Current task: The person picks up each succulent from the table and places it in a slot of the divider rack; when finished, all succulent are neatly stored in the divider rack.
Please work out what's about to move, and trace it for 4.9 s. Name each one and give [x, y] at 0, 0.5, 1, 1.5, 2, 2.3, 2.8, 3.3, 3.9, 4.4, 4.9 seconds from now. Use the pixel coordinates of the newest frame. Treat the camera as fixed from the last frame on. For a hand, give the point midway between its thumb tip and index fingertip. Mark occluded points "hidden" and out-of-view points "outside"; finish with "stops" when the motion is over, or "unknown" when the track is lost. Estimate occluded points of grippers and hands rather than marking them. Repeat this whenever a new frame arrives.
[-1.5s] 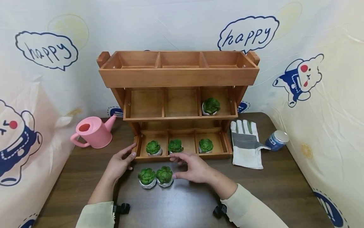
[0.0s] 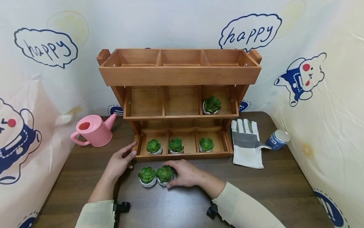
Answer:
green succulent in white pot: [165, 175] [166, 176] [168, 173] [171, 165] [173, 152] [174, 144] [175, 131] [176, 116] [176, 106] [174, 105] [173, 108]
right hand: [158, 176] [159, 178] [161, 175] [165, 165] [167, 153] [168, 146] [169, 134] [169, 119] [169, 107] stops

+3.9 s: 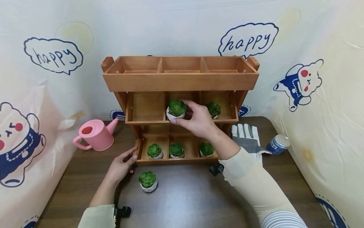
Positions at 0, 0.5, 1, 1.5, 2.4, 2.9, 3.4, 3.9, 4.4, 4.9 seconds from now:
right hand: [170, 111] [169, 109] [168, 112] [169, 111] [175, 114] [174, 120] [166, 133] [158, 148] [150, 164] [146, 176]

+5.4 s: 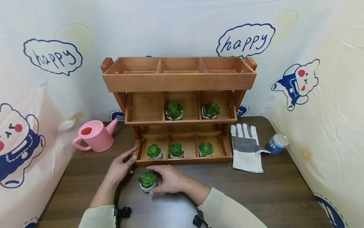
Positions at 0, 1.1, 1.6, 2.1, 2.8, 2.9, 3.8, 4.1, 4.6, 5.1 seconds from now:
green succulent in white pot: [148, 181] [150, 181] [150, 178] [149, 171] [146, 158] [146, 156] [141, 135] [139, 127] [137, 115] [136, 110]
right hand: [142, 180] [142, 183] [142, 179] [142, 172] [138, 159] [138, 157] [133, 136] [132, 128] [131, 116] [129, 109]

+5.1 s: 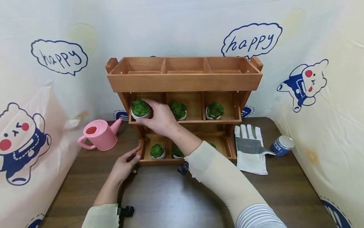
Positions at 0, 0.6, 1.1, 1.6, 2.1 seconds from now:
right hand: [133, 109] [134, 113] [139, 113] [146, 118] [155, 126]

